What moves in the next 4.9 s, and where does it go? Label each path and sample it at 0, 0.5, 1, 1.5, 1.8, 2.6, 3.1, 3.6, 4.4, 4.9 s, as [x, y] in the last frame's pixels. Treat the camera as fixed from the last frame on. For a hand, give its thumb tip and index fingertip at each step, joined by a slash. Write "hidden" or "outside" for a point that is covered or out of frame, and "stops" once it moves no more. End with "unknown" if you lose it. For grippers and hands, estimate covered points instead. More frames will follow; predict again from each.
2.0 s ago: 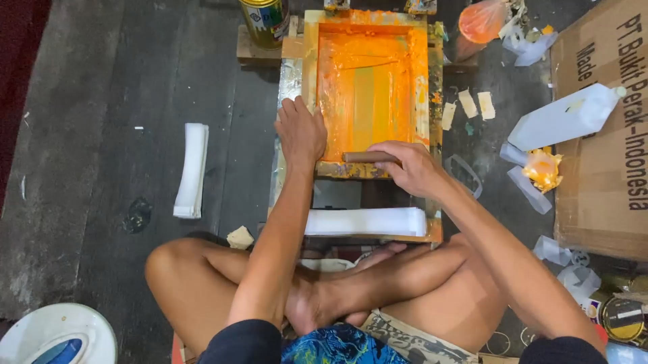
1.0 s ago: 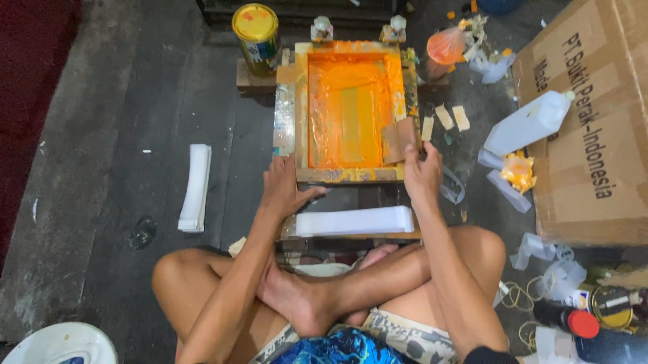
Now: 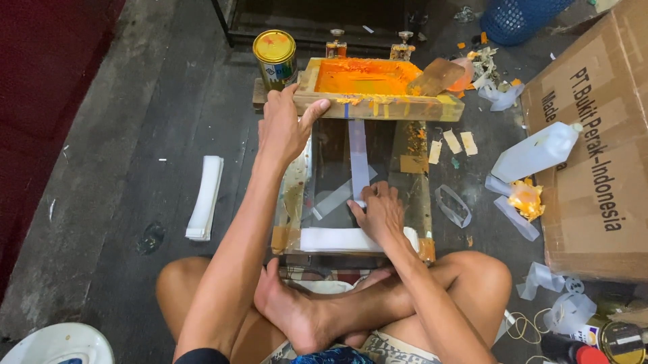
wooden printing screen with orange ink: [373, 87] [368, 96] [353, 119] [363, 112] stops
translucent white strip: [358, 159] [347, 200] [358, 166] [168, 157] [172, 160] [177, 169] [156, 162] hidden hidden hidden
translucent white strip: hidden hidden hidden hidden hidden hidden hidden hidden [364, 221] [376, 206]
left hand: [325, 100]/[295, 88] [333, 130]/[303, 114] [313, 194]/[292, 163] [184, 184]/[190, 179] [165, 187]/[171, 188] [179, 183]/[176, 187] [162, 166]/[157, 161] [315, 222]/[317, 204] [351, 212]/[348, 215] [332, 197]/[335, 192]
right hand: [351, 203]/[363, 199] [380, 221]/[374, 211] [396, 176]/[400, 160] [189, 212]/[184, 202] [180, 179]/[181, 178] [188, 180]/[199, 175] [196, 155]/[204, 152] [348, 218]/[350, 201] [373, 223]/[379, 205] [424, 214]/[424, 198]

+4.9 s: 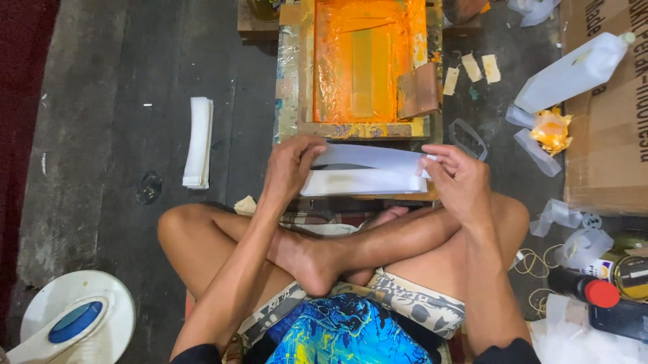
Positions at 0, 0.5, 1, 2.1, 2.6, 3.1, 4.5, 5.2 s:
brown wooden squeegee: [418, 92] [418, 92] [418, 92] [418, 92] [418, 92] [418, 92] [416, 95] [363, 45]
wooden printing screen with orange ink: [364, 63] [362, 62] [377, 6] outside outside outside [360, 60] [347, 27]
translucent white strip: [371, 158] [386, 163] [357, 94] [363, 84] [362, 86] [362, 86] hidden hidden
left hand: [322, 149]/[325, 144] [305, 136]/[295, 124] [304, 36]/[279, 18] [304, 17]/[278, 0] [303, 19]/[279, 2] [304, 18]/[280, 3] [327, 126]/[300, 110] [314, 61]/[300, 56]
right hand: [422, 163]/[423, 146] [453, 176]/[435, 165] [374, 150]/[375, 134] [351, 151]/[363, 128] [351, 152]/[363, 128] [351, 153]/[363, 128] [413, 131]/[421, 111] [369, 42]/[361, 30]

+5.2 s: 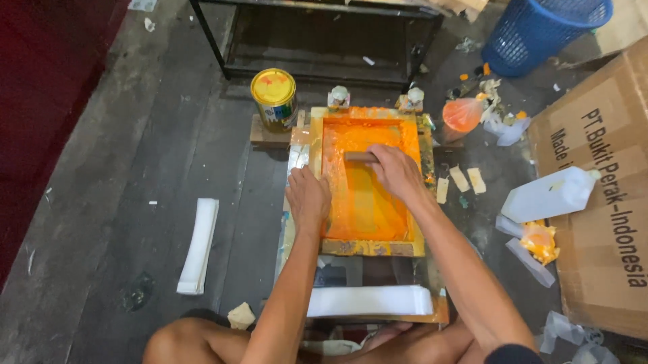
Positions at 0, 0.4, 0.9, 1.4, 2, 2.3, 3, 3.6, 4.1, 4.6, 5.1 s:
brown wooden squeegee: [367, 158] [364, 207] [370, 225] [370, 182] [371, 223] [371, 153] [366, 224] [366, 155] [365, 219] [367, 152] [365, 215]
left hand: [323, 177]/[310, 171] [321, 172]/[306, 167] [321, 180]/[309, 174] [322, 189]/[311, 186] [320, 181]/[309, 178] [323, 182]/[309, 178] [319, 181]/[305, 179] [320, 182]/[307, 179] [320, 178]/[307, 176] [321, 181]/[307, 177] [318, 173]/[305, 171]
right hand: [375, 166]/[368, 155] [378, 212]/[362, 203] [380, 230]/[372, 230] [380, 190]/[369, 181] [382, 231]/[372, 221] [375, 160]/[371, 151] [375, 230]/[373, 217] [372, 163]/[371, 153] [374, 228]/[372, 216] [374, 158]/[370, 148] [376, 224]/[372, 212]

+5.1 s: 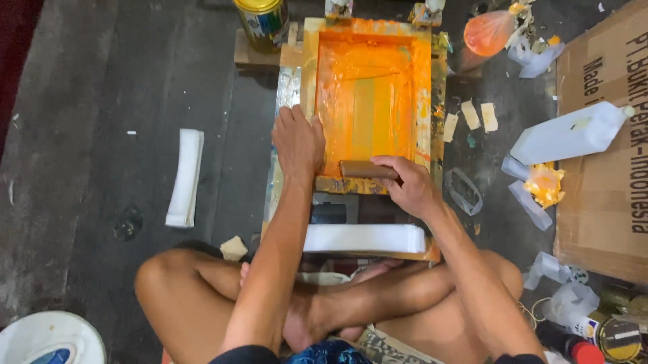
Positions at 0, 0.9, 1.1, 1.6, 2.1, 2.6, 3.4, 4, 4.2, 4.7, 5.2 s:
brown wooden squeegee: [369, 170] [369, 110] [366, 176] [368, 136] [367, 138] [367, 170] [368, 175] [372, 113] [370, 92] [366, 173] [372, 100]
right hand: [380, 176]/[377, 164] [377, 120]/[375, 107] [380, 179]/[373, 167] [376, 145]/[373, 131] [373, 146]/[371, 134] [379, 177]/[373, 166] [380, 182]/[373, 169] [381, 124]/[376, 107] [378, 103]/[374, 88] [380, 180]/[371, 167] [378, 114]/[375, 97]

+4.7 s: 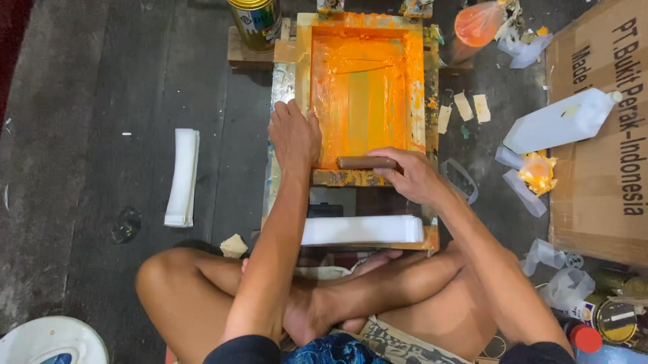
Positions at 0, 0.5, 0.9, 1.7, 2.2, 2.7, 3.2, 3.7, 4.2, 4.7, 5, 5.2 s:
brown wooden squeegee: [367, 163] [370, 91] [364, 132] [370, 92] [364, 155] [368, 122] [365, 120] [366, 155] [366, 81] [363, 156] [367, 143] [370, 99]
left hand: [312, 111]/[296, 107] [319, 122]/[303, 118] [315, 117]/[300, 116] [320, 127]/[303, 122] [312, 110]/[297, 107] [316, 119]/[301, 118] [316, 114]/[299, 111] [309, 103]/[296, 99] [315, 114]/[300, 109] [310, 110]/[294, 104] [313, 110]/[298, 107] [319, 133]/[303, 128]
right hand: [381, 168]/[371, 156] [377, 104]/[374, 88] [373, 140]/[368, 125] [378, 101]/[373, 89] [375, 160]/[367, 149] [377, 132]/[372, 119] [374, 130]/[370, 115] [379, 163]/[371, 150] [374, 91]/[369, 78] [377, 163]/[368, 150] [378, 150]/[370, 138] [377, 111]/[373, 95]

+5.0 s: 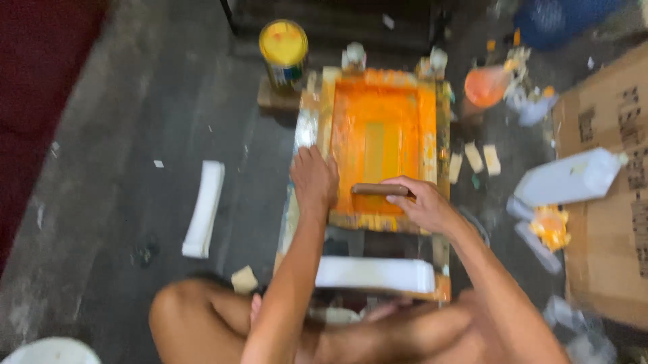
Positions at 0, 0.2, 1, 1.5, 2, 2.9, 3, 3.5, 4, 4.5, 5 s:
brown wooden squeegee: [381, 190] [385, 150] [378, 201] [387, 146] [377, 201] [378, 184] [377, 199] [381, 176] [376, 173] [376, 200] [377, 130]
left hand: [332, 157]/[318, 153] [336, 178]/[321, 172] [329, 152]/[313, 145] [337, 172]/[322, 165] [329, 158]/[315, 152] [332, 161]/[317, 159] [330, 156]/[318, 153] [333, 162]/[317, 156] [330, 160]/[317, 156] [327, 150]/[315, 146] [331, 154]/[317, 150]
right hand: [391, 197]/[384, 186] [391, 162]/[387, 147] [390, 208]/[381, 196] [394, 155]/[389, 143] [388, 208]/[380, 197] [387, 191]/[382, 180] [388, 206]/[381, 195] [390, 186]/[385, 171] [385, 183]/[381, 168] [390, 208]/[381, 195] [384, 139]/[380, 127]

